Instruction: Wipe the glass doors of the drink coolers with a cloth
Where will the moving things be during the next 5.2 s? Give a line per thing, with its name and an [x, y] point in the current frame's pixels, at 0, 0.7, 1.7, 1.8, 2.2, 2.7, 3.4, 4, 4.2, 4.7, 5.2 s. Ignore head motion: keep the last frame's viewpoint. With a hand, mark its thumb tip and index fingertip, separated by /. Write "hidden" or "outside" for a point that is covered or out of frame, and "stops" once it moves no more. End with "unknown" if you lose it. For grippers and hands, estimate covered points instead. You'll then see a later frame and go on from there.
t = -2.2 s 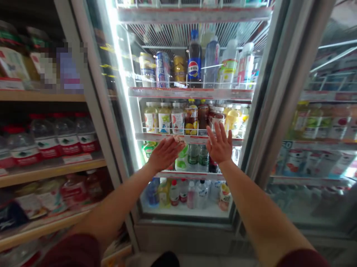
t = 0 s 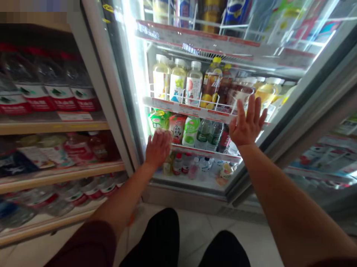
small beige cleaning cloth: [163, 136] [131, 129] [134, 141] [127, 117] [142, 117] [181, 127] [194, 78] [204, 49] [210, 114] [177, 104] [160, 94]
left hand: [167, 146]/[167, 136] [147, 141]/[136, 130] [151, 146]/[139, 137] [146, 129]/[134, 117] [158, 128]/[148, 112] [183, 136]/[189, 123] [197, 103]/[206, 86] [206, 88]/[217, 65] [200, 125]/[216, 117] [182, 121]/[186, 106] [171, 115]/[169, 97]

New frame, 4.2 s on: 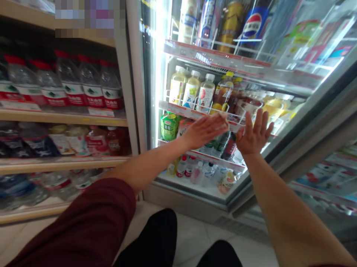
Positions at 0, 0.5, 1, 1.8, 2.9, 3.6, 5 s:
small beige cleaning cloth: [219, 122] [190, 110] [176, 100] [167, 112] [161, 137] [204, 100] [188, 124]
left hand: [209, 131]/[225, 125] [193, 125]/[198, 113] [184, 119]/[184, 103] [174, 126]/[173, 113] [173, 141]/[166, 126] [207, 121]/[212, 106] [189, 134]/[193, 122]

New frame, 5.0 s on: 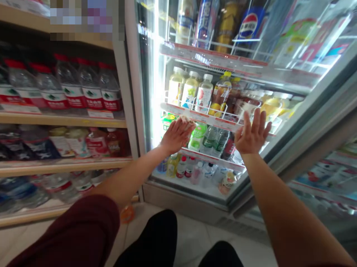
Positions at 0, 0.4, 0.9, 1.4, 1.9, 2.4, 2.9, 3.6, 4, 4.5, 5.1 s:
small beige cleaning cloth: [186, 124] [188, 111] [199, 109] [209, 108] [189, 93] [170, 90] [181, 98] [190, 107] [186, 116] [179, 115] [173, 131]
left hand: [187, 134]/[192, 122] [191, 126]/[195, 111] [201, 127]/[208, 115] [209, 128]/[219, 115] [193, 116]/[197, 100] [180, 112]/[179, 95] [189, 116]/[189, 100] [195, 124]/[199, 111] [189, 129]/[196, 118] [184, 123]/[183, 107] [180, 140]/[179, 126]

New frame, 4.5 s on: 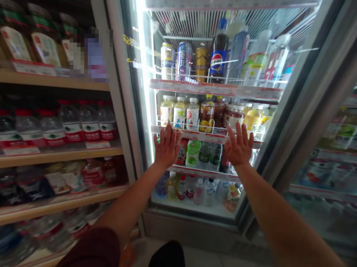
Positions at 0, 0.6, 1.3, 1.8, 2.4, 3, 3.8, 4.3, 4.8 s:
small beige cleaning cloth: [172, 136] [168, 152] [208, 150] [213, 177] [206, 148] [205, 149] [178, 131] [193, 147] [227, 134]
left hand: [178, 143]/[174, 129] [176, 159]/[173, 147] [212, 168]/[216, 156] [209, 186]/[219, 179] [197, 161]/[204, 148] [165, 142]/[164, 129] [165, 142]/[162, 129] stops
right hand: [227, 140]/[228, 127] [228, 140]/[228, 127] [229, 140]/[229, 126] [229, 140]/[229, 126] [204, 165]/[206, 150] [202, 157]/[197, 146] [179, 141]/[168, 130] [198, 153]/[187, 146] [221, 150]/[215, 143]

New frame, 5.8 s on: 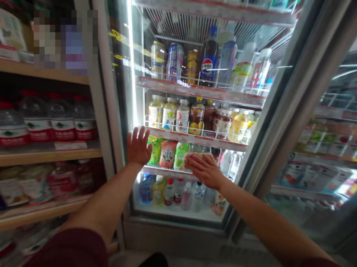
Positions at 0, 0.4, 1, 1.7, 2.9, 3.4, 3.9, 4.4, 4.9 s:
small beige cleaning cloth: [195, 159] [165, 167] [149, 178] [195, 190] [171, 128] [155, 96] [178, 142] [222, 144] [213, 165]
right hand: [198, 164]/[189, 157] [169, 175]/[159, 168] [150, 190]/[141, 185] [201, 195]/[189, 191] [170, 139]/[160, 128] [153, 117]/[143, 103] [182, 150]/[170, 142] [213, 158]/[208, 147] [218, 169]/[210, 161]

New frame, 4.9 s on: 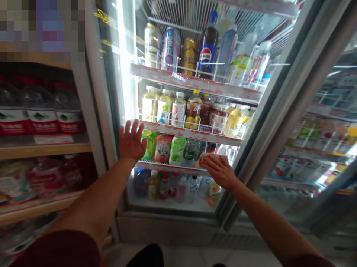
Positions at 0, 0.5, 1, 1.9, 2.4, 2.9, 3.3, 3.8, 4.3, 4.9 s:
small beige cleaning cloth: [209, 159] [204, 184] [177, 170] [157, 100] [172, 128] [226, 137] [202, 177] [174, 177] [154, 162] [164, 112]
right hand: [214, 163]/[207, 156] [207, 194]/[196, 190] [175, 183]/[167, 175] [154, 118]/[145, 105] [177, 135]/[167, 125] [212, 150]/[212, 139] [205, 184]/[197, 177] [177, 186]/[166, 179] [157, 174]/[146, 168] [160, 128]/[154, 114]

